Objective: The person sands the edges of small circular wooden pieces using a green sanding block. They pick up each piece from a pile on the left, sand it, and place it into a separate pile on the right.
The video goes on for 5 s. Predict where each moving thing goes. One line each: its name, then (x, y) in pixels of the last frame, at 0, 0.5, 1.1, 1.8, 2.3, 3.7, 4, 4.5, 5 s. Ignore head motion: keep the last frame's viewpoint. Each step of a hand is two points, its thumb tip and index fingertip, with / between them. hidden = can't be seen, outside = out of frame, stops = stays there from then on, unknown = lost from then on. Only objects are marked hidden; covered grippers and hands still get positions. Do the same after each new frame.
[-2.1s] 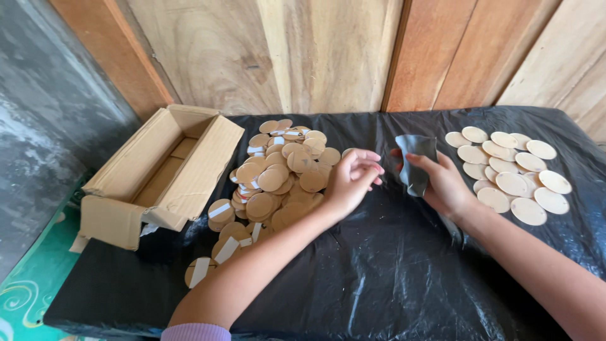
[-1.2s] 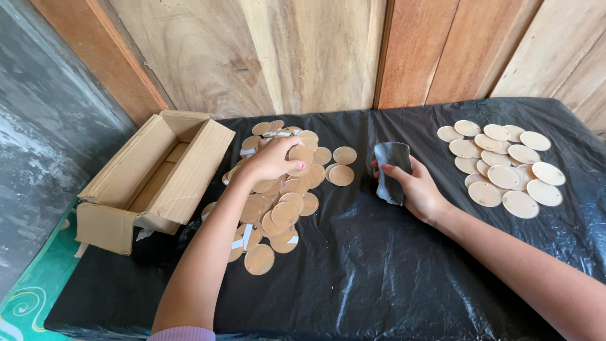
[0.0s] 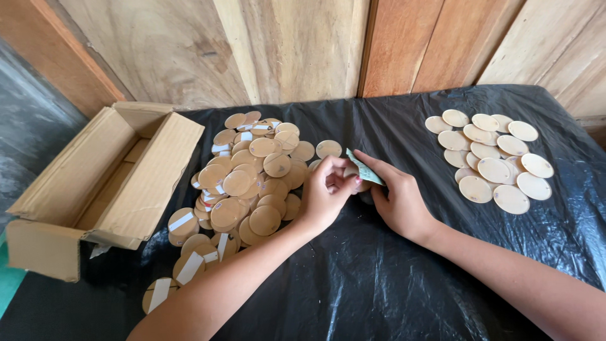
green and dark gray sandpaper: (365, 170) (362, 172) (357, 173) (354, 169) (350, 171) (347, 175) (355, 171) (350, 172) (357, 170)
round wooden disc: (354, 176) (354, 179) (353, 183) (343, 169) (337, 169) (332, 160) (333, 163) (335, 168) hidden
left hand: (357, 178)/(350, 165) (354, 177)/(346, 164) (347, 175)/(343, 166) (348, 174)/(339, 155) (341, 169)/(336, 157) (336, 163)/(324, 150) (359, 180)/(349, 160) (333, 163)/(329, 154) (357, 179)/(352, 162)
right hand: (377, 187)/(357, 153) (375, 190)/(356, 154) (353, 199)/(352, 154) (355, 195)/(357, 149) stops

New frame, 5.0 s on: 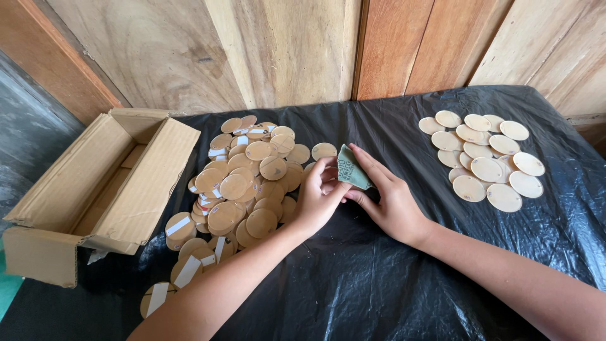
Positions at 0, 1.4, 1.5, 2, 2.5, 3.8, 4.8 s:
left hand: (353, 179)/(347, 162) (360, 186)/(348, 163) (342, 172)/(328, 154) (345, 173)/(337, 158) (332, 164)/(321, 152) (328, 163)/(319, 152) (357, 181)/(350, 164)

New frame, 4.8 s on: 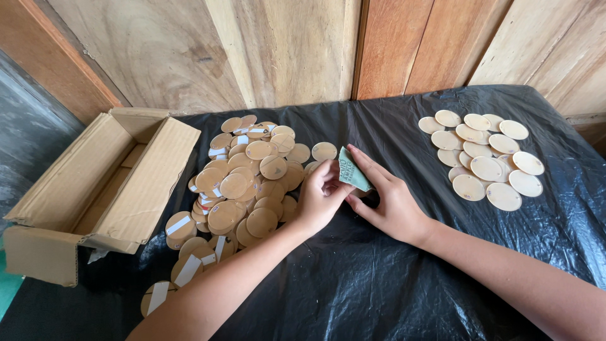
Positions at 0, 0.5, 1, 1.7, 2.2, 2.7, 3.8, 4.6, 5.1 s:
round wooden disc: hidden hidden (330, 163) (328, 161) hidden hidden (333, 165) (331, 172) (381, 150)
left hand: (357, 181)/(350, 164) (340, 177)/(333, 158) (332, 162)/(323, 152) (331, 164)/(317, 153) (356, 183)/(343, 158) (349, 179)/(345, 163) (334, 165)/(325, 154) (333, 172)/(322, 155) (337, 173)/(327, 154)

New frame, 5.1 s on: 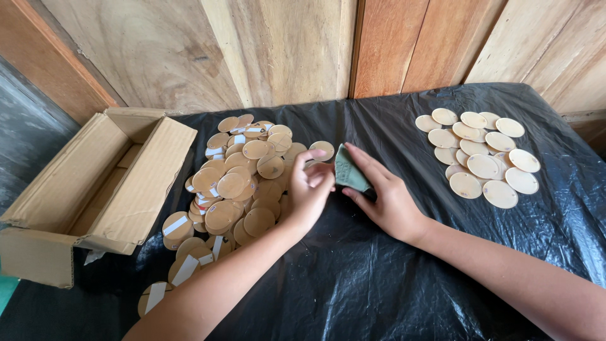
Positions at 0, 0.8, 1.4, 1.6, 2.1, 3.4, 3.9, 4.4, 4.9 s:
green and dark gray sandpaper: (349, 170) (459, 92) (521, 101) (533, 96) (397, 140) (365, 163) (368, 164) (361, 166) (366, 162)
round wooden disc: (378, 149) (462, 111) (490, 118) stops
round wooden disc: (271, 166) (271, 166) (271, 166) (271, 166) (269, 167) (343, 150) (346, 153) (338, 150) (352, 161)
left hand: (334, 172)/(324, 152) (337, 168)/(326, 155) (337, 170)/(331, 160) (338, 168)/(332, 159) (274, 175)/(275, 148) (345, 155)/(330, 144) (345, 159)/(334, 150) (336, 151)/(327, 150) (365, 177)/(347, 149)
right hand: (343, 190)/(348, 147) (448, 113)/(474, 76) (536, 111)/(526, 94) (549, 106)/(551, 81) (402, 133)/(398, 139) (365, 171)/(358, 142) (375, 175)/(364, 141) (371, 181)/(356, 143) (357, 180)/(360, 138)

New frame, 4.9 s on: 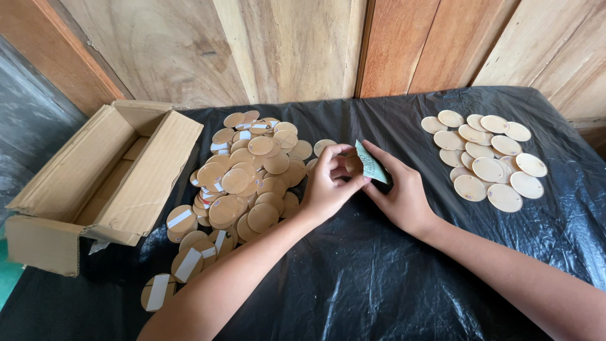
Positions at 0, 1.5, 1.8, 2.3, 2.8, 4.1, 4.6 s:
green and dark gray sandpaper: (369, 163) (356, 169) (366, 172) (362, 168) stops
round wooden disc: (356, 162) (342, 154) (350, 171) (345, 157) (341, 157) (341, 154) (342, 165)
left hand: (368, 178)/(351, 150) (334, 155)/(330, 146) (355, 167)/(357, 159) (353, 163)/(340, 151) (341, 157)/(333, 143) (332, 152)/(331, 144) (344, 159)/(337, 148)
right hand: (361, 181)/(364, 140) (360, 191)/(361, 144) (353, 189)/(356, 148) (362, 182)/(361, 144) (352, 189)/(359, 143) (356, 193)/(357, 144) (357, 185)/(359, 144)

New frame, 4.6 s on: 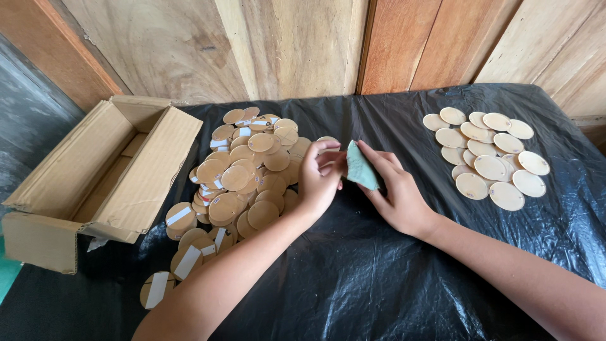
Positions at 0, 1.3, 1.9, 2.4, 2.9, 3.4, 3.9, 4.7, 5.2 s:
green and dark gray sandpaper: (360, 166) (364, 161) (354, 167) (359, 167) (374, 161) (365, 171) (356, 168) (362, 169) (399, 144)
round wooden disc: (345, 162) (345, 154) (339, 152) (351, 160) (363, 168) (355, 178) (343, 152) (343, 160) (370, 151)
left hand: (346, 156)/(339, 145) (348, 156)/(337, 139) (338, 152)/(331, 141) (346, 157)/(346, 149) (371, 178)/(356, 142) (356, 166)/(346, 145) (341, 151)/(333, 147) (344, 155)/(333, 144) (357, 157)/(340, 145)
right hand: (360, 182)/(362, 141) (374, 175)/(366, 140) (356, 185)/(358, 142) (354, 188)/(360, 145) (357, 182)/(369, 143) (350, 191)/(356, 151) (355, 187)/(360, 142) (358, 185)/(359, 145) (373, 157)/(383, 140)

